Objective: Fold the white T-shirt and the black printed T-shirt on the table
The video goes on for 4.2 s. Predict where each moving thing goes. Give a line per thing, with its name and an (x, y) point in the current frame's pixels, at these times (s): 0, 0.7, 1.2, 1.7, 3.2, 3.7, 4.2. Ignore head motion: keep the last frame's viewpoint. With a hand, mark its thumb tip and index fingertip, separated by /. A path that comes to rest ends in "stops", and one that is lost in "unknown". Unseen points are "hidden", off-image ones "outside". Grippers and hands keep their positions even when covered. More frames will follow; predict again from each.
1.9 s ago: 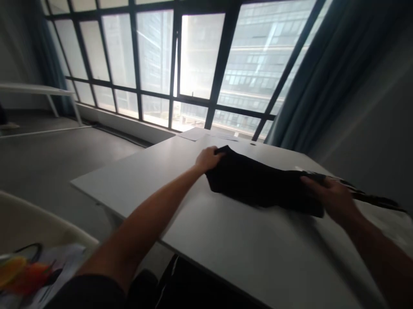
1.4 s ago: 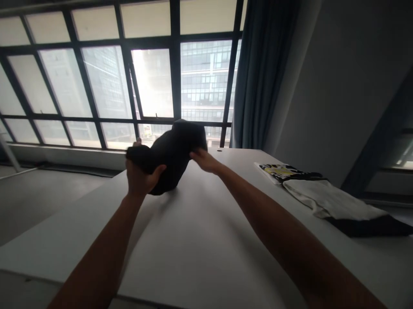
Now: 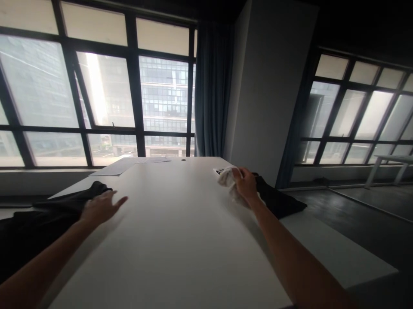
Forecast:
small off-white garment: (232, 185) (183, 198) (154, 223) (159, 226) hidden (47, 217) (47, 217)
plain black garment: (281, 201) (281, 201) (281, 201) (281, 201) (271, 193) (243, 212) (191, 233)
left hand: (136, 196)/(126, 191) (148, 201)/(144, 203) (119, 188)/(116, 184) unknown
right hand: (234, 168)/(232, 170) (214, 184)/(214, 189) (205, 195)/(208, 200) (186, 215)/(188, 219) (253, 196)/(257, 197) (218, 196)/(215, 193) (207, 210)/(204, 204)

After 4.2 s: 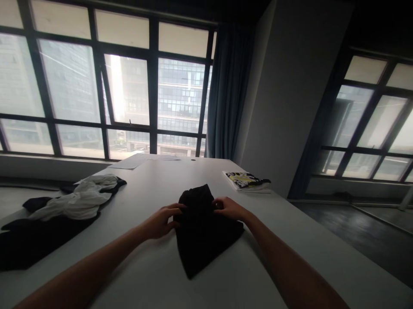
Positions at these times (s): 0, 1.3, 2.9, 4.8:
plain black garment: (201, 230) (170, 227) (175, 206) hidden
left hand: (178, 220)/(183, 215) (164, 208)/(166, 204) unknown
right hand: (216, 211)/(213, 204) (204, 217)/(199, 216) (237, 188)/(236, 192) (215, 214)/(212, 211)

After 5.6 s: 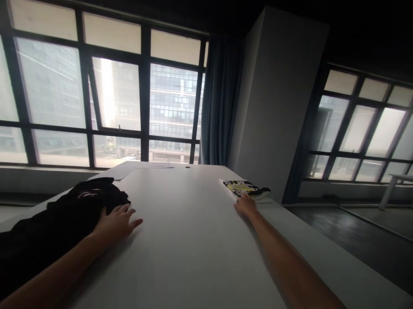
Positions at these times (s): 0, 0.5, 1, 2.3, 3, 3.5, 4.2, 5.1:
black printed T-shirt: (243, 187) (226, 184) (189, 241) (187, 247) (189, 249) (190, 262) (161, 227) (90, 205)
left hand: (141, 213)/(138, 208) (142, 215)/(141, 204) (174, 245)/(176, 240) (141, 241)/(157, 228) (146, 250)/(152, 219) (145, 221)/(141, 212) (158, 224)/(157, 220) (141, 203)/(134, 201)
right hand: (234, 202)/(235, 200) (228, 181)/(228, 171) unknown

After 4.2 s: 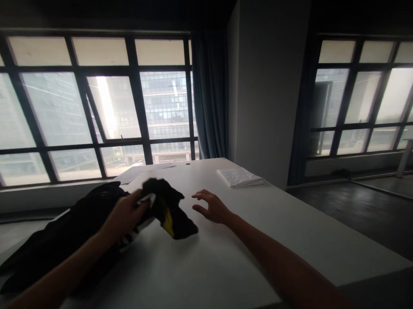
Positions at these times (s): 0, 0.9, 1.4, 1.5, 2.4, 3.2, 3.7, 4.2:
black printed T-shirt: (158, 210) (105, 203) (100, 203) stops
white T-shirt: (239, 178) (239, 178) (239, 178) (239, 178) (198, 222) (184, 253) (182, 235) (179, 240)
left hand: (154, 207)/(155, 206) (144, 197)/(139, 197) (162, 222)/(163, 220) (162, 221)/(163, 220) (172, 220)/(172, 226) (164, 261)/(173, 241) (141, 209)/(140, 212) (148, 251)/(160, 223)
right hand: (192, 207)/(190, 198) (215, 202)/(216, 195) (230, 189)/(233, 189) unknown

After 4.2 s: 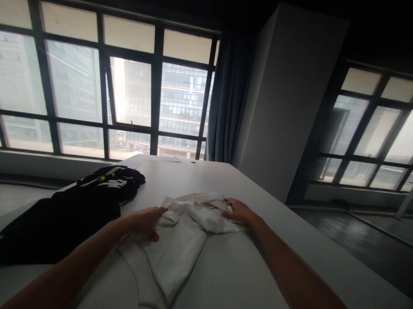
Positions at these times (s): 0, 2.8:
left hand: (154, 241)/(167, 216) (174, 210)/(175, 210)
right hand: (223, 216)/(223, 202) (231, 192)/(225, 189)

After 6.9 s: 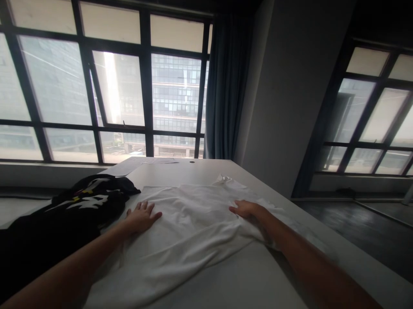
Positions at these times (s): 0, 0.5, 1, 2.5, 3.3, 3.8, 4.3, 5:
white T-shirt: (194, 227) (197, 209) (202, 210) (212, 253) (209, 262) (197, 238) (185, 221) (190, 224)
left hand: (161, 213)/(153, 204) (162, 196)/(157, 190) (148, 248)/(159, 220) (136, 275)/(142, 239) outside/(155, 265) (157, 209)/(156, 205) (155, 209)/(154, 201) (159, 204)/(156, 196)

